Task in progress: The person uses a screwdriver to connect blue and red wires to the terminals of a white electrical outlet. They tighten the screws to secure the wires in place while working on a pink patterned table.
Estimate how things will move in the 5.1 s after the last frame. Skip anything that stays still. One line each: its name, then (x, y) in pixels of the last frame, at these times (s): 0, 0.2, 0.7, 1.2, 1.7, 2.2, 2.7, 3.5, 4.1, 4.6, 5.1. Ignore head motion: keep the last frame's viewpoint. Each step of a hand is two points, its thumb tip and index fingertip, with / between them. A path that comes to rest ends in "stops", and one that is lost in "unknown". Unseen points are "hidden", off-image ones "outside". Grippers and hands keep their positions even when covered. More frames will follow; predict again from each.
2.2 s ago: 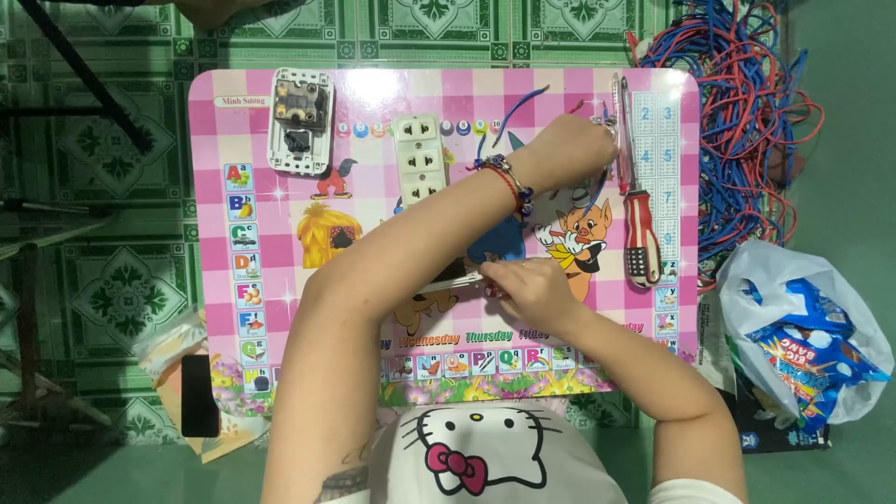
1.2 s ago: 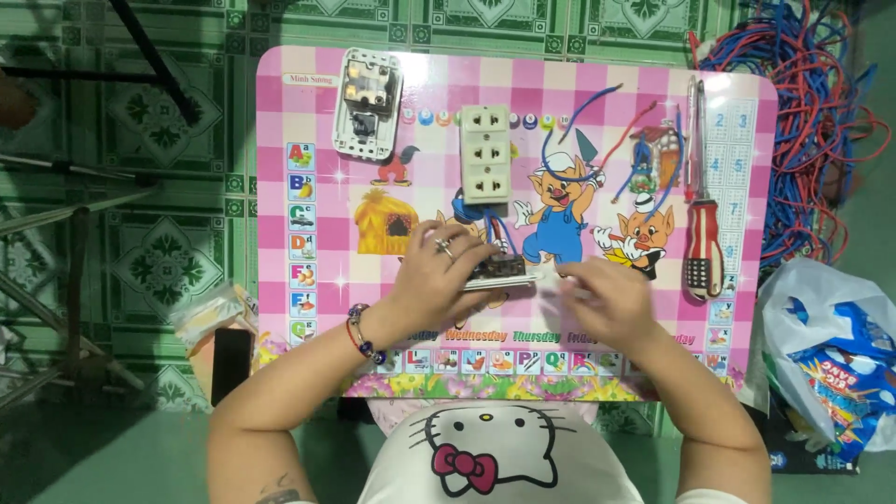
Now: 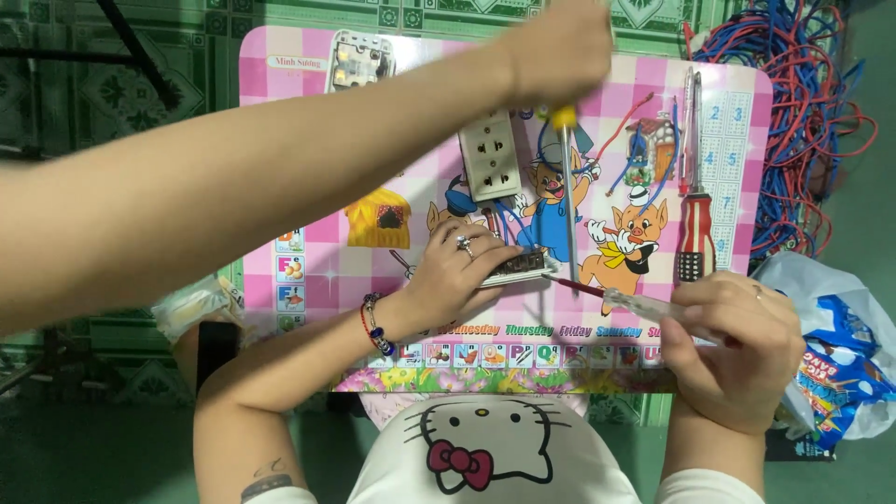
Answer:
clear tester screwdriver with red shaft: (637, 304) (680, 324) (603, 289) (609, 286) (588, 273) (587, 270) (562, 285) stops
right hand: (654, 329)/(672, 320) (690, 337)/(739, 334) (604, 300)/(627, 289) (609, 300)/(632, 269) (588, 278)/(614, 253) (590, 276)/(613, 241) (566, 287)/(578, 288) (567, 294)/(587, 295) (563, 292)/(574, 298) (562, 291)/(584, 296) (567, 295)/(587, 302)

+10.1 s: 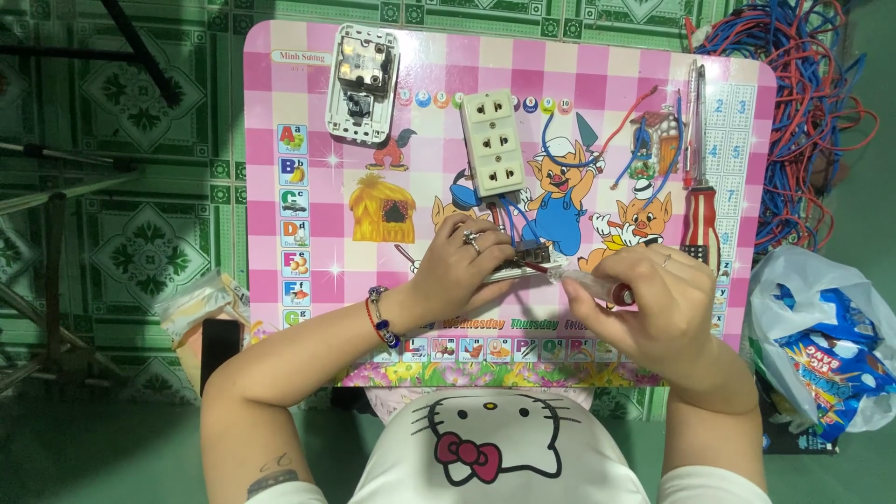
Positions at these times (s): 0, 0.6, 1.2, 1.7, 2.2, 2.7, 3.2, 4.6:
white outlet with black terminal block: (521, 262) (523, 260) (522, 259) (502, 267) (502, 269) (504, 268) (524, 261) (538, 267)
right hand: (565, 274)/(597, 271) (562, 295)/(574, 282) (567, 258)/(553, 245) (530, 255)/(519, 248) (539, 263)/(526, 257) (540, 266)/(529, 259) (685, 155)/(692, 142) (519, 186)/(516, 184)

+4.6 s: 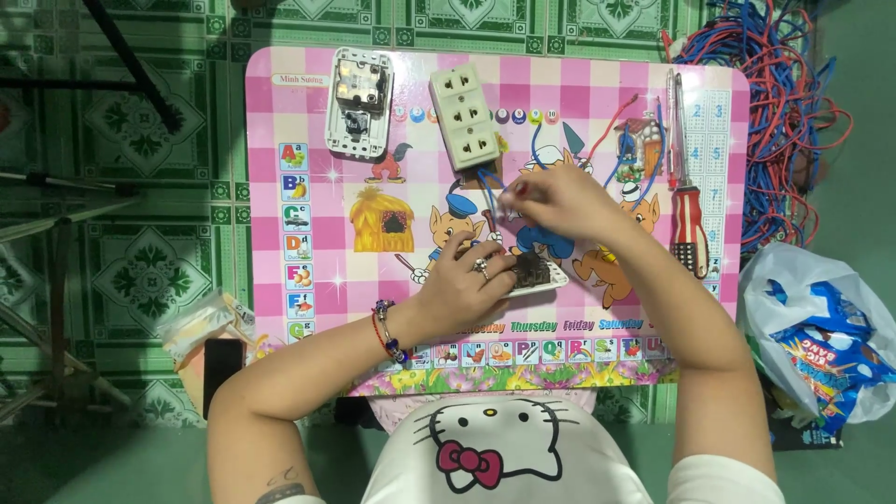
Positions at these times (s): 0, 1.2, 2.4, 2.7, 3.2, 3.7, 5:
clear tester screwdriver with red shaft: hidden (688, 328) (625, 318) (629, 318) (622, 321) (632, 317) (630, 314)
left hand: (521, 290)/(511, 276) (501, 289)/(516, 260) (508, 287)/(533, 256) (500, 287)/(528, 257) (506, 284)/(531, 256) (496, 281)/(521, 254) (504, 284)/(529, 252)
right hand: (511, 199)/(507, 196) (673, 341)/(650, 294) (617, 330)/(647, 329) (621, 334)/(652, 331) (619, 334)/(657, 327) (630, 333)/(676, 329) (630, 317)/(672, 315)

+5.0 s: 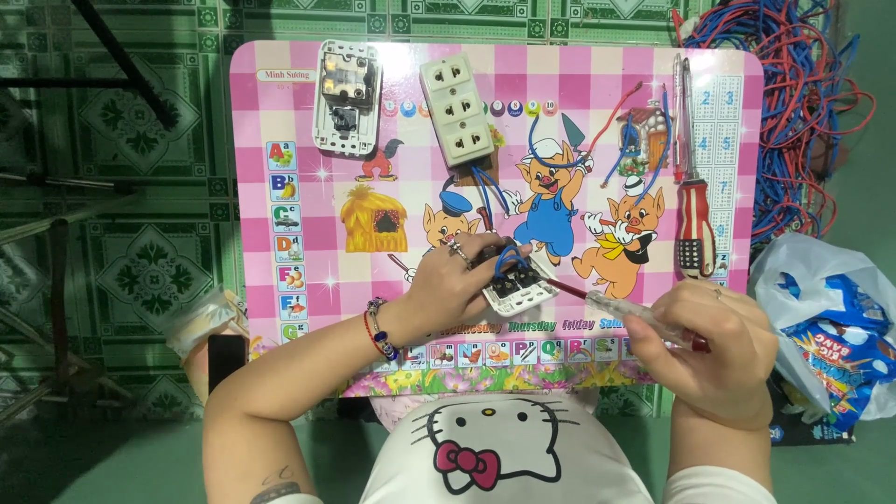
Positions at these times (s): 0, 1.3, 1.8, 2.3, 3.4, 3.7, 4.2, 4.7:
clear tester screwdriver with red shaft: (626, 312) (617, 326) (631, 325) (622, 325) (618, 336) (612, 330) (612, 318) (612, 323)
right hand: (627, 315)/(670, 314) (613, 333)/(659, 328) (630, 331)/(671, 344) (618, 328)/(660, 342) (611, 340)/(653, 360) (609, 337)/(652, 358) (616, 329)/(656, 332) (612, 328)/(657, 341)

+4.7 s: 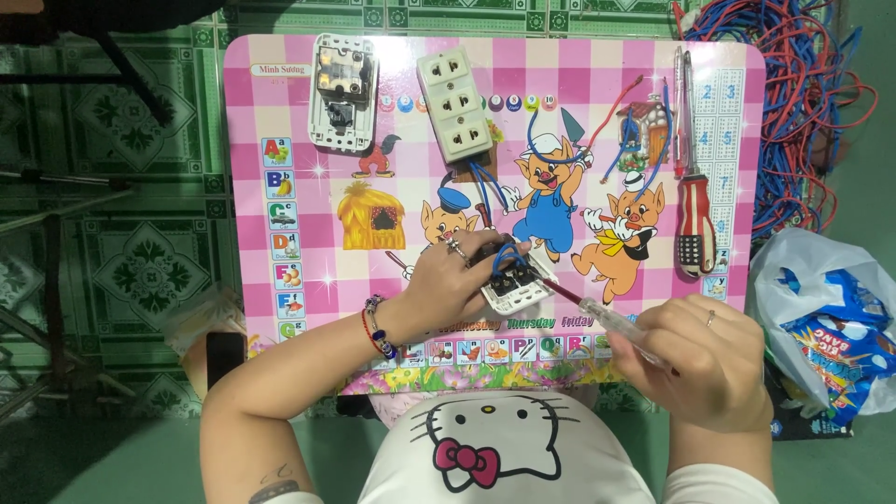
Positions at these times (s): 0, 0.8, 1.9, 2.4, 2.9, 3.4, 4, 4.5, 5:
right hand: (611, 326)/(657, 339) (612, 338)/(653, 336) (627, 339)/(652, 337) (611, 322)/(644, 321) (616, 317)/(649, 325) (613, 330)/(651, 342) (610, 327)/(655, 345) (612, 339)/(650, 356) (616, 330)/(641, 334)

